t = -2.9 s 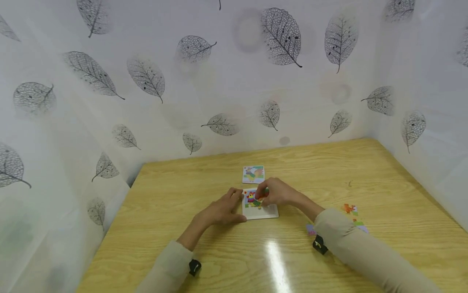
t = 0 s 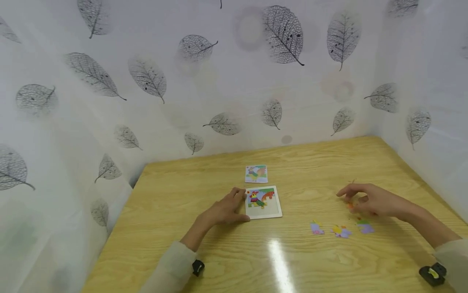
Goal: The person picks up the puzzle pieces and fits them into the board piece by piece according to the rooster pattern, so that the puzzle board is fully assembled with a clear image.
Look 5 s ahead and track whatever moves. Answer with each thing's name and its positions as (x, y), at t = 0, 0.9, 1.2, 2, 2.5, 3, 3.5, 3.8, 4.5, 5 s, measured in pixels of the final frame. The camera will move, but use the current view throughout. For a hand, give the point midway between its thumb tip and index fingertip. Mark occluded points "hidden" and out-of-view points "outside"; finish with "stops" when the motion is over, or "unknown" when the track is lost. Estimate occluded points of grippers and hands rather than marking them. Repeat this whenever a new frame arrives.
orange tail puzzle piece: (352, 208) (354, 208) (349, 208) (308, 196) (288, 196) (274, 198) (270, 200) stops
right hand: (344, 201) (353, 209) (349, 209) (308, 197) (289, 198) (278, 199) (273, 201) stops

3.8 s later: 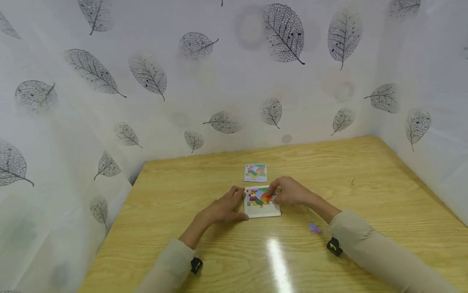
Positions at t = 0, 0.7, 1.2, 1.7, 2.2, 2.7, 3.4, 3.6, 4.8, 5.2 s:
purple and pink corner puzzle piece: (315, 228) (315, 228) (315, 228) (315, 228) (315, 228) (315, 228) (310, 223) (310, 224) (276, 209) (264, 207)
right hand: (272, 201) (271, 201) (274, 201) (287, 205) (303, 212) (312, 223) (311, 225) (311, 225) (278, 211) (265, 207)

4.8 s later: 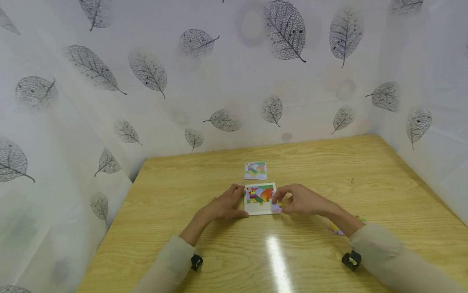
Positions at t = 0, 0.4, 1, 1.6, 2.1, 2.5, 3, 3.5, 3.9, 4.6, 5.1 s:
purple and pink corner puzzle piece: (276, 208) (265, 205) (252, 207) stops
right hand: (279, 209) (266, 205) (254, 208) (254, 208) (254, 208) (254, 209) (266, 200) (298, 199) (317, 208) (333, 223) (332, 223)

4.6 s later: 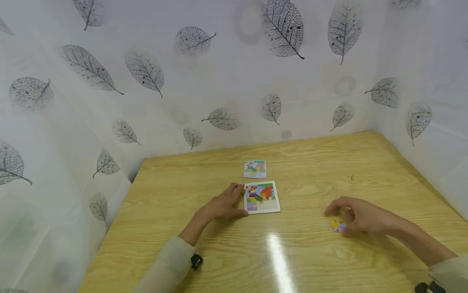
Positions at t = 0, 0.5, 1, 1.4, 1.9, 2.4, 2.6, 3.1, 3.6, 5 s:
yellow and purple puzzle piece: (337, 226) (334, 221) (328, 219) (310, 210) (284, 200) (271, 202) (265, 204) (261, 205) stops
right hand: (333, 221) (332, 221) (326, 219) (308, 210) (284, 200) (271, 203) (267, 205) (263, 206) (263, 206) (282, 197)

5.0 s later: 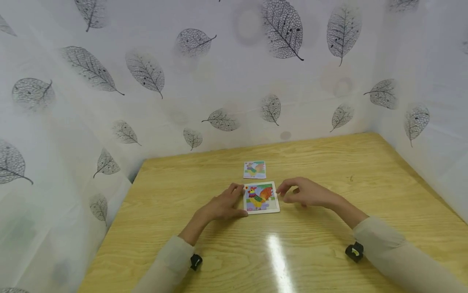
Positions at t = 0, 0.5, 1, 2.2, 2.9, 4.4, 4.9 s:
green and purple corner puzzle piece: (362, 221) (362, 221) (362, 221) (357, 218) (349, 216) (288, 199) (275, 204)
right hand: (281, 197) (308, 196) (331, 204) (355, 218) (347, 216) (289, 202) (276, 206)

